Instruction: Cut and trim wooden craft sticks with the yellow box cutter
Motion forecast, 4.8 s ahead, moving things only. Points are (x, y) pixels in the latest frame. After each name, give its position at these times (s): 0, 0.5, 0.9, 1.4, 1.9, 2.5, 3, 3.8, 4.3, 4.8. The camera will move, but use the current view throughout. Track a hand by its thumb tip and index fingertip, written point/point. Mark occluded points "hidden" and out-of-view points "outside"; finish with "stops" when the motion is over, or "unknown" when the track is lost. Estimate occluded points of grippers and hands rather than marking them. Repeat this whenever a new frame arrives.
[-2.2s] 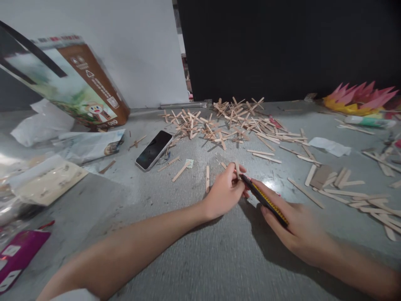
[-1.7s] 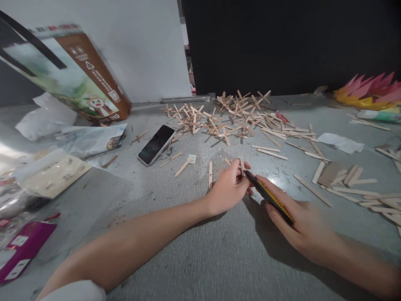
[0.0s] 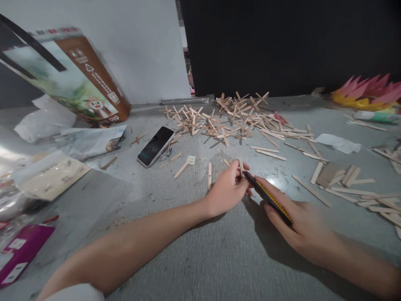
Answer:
left hand: (249, 180)/(250, 174) (249, 179)/(250, 174) (249, 179)/(250, 174) (250, 179)/(250, 174) (250, 177)/(250, 174) (250, 178)/(250, 174) (251, 178)/(249, 174) (250, 177)/(249, 174) (247, 181)/(252, 173) (254, 178)/(249, 163)

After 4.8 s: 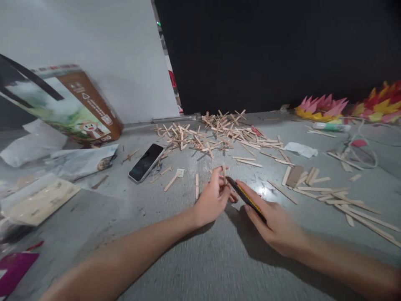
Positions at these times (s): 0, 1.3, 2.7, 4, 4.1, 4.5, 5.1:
left hand: (233, 185)/(230, 173) (234, 179)/(229, 174) (229, 174)/(219, 160) (230, 182)/(228, 165) (230, 183)/(228, 166) (229, 184)/(228, 167) (226, 190)/(230, 169)

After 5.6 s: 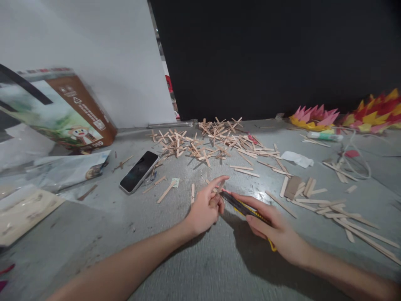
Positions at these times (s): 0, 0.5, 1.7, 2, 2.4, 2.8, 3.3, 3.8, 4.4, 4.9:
wooden craft stick: (221, 187) (220, 185) (218, 188) (220, 188) (219, 186) (218, 185) (219, 187) (219, 186) (210, 181) (209, 181)
left hand: (223, 195)/(227, 179) (227, 189)/(222, 173) (226, 195)/(221, 175) (226, 198)/(222, 175) (228, 193)/(222, 177) (229, 192)/(221, 176) (229, 194)/(221, 176) (229, 192)/(220, 173) (220, 180)/(212, 183) (219, 180)/(212, 182)
right hand: (244, 213)/(231, 196) (245, 213)/(234, 194) (244, 213)/(230, 194) (244, 215)/(231, 195) (247, 213)/(234, 194) (248, 211)/(237, 192) (244, 217)/(231, 196) (245, 213)/(235, 193) (246, 214)/(236, 192) (245, 222)/(232, 195)

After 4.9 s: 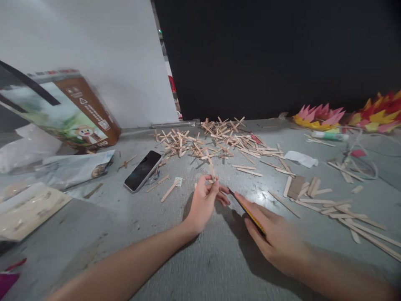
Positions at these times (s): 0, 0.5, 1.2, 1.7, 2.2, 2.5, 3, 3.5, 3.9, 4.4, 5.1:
wooden craft stick: (212, 180) (208, 177) (219, 180) (222, 181) (225, 185) (228, 189) (227, 191) (260, 223) (266, 233) (266, 231) (271, 229)
left hand: (222, 179)/(215, 181) (218, 178)/(211, 175) (227, 185)/(222, 174) (225, 190)/(227, 178) (226, 196)/(231, 184) (233, 197)/(236, 186) (230, 198)/(234, 185) (239, 236)/(258, 222) (239, 259)/(260, 228) (241, 248)/(263, 227) (248, 239)/(264, 227)
right hand: (248, 221)/(235, 194) (273, 191)/(275, 190) (246, 188)/(242, 189) (230, 189)/(228, 196) (234, 196)/(233, 207) (243, 180)/(238, 181) (246, 176)/(242, 180) unknown

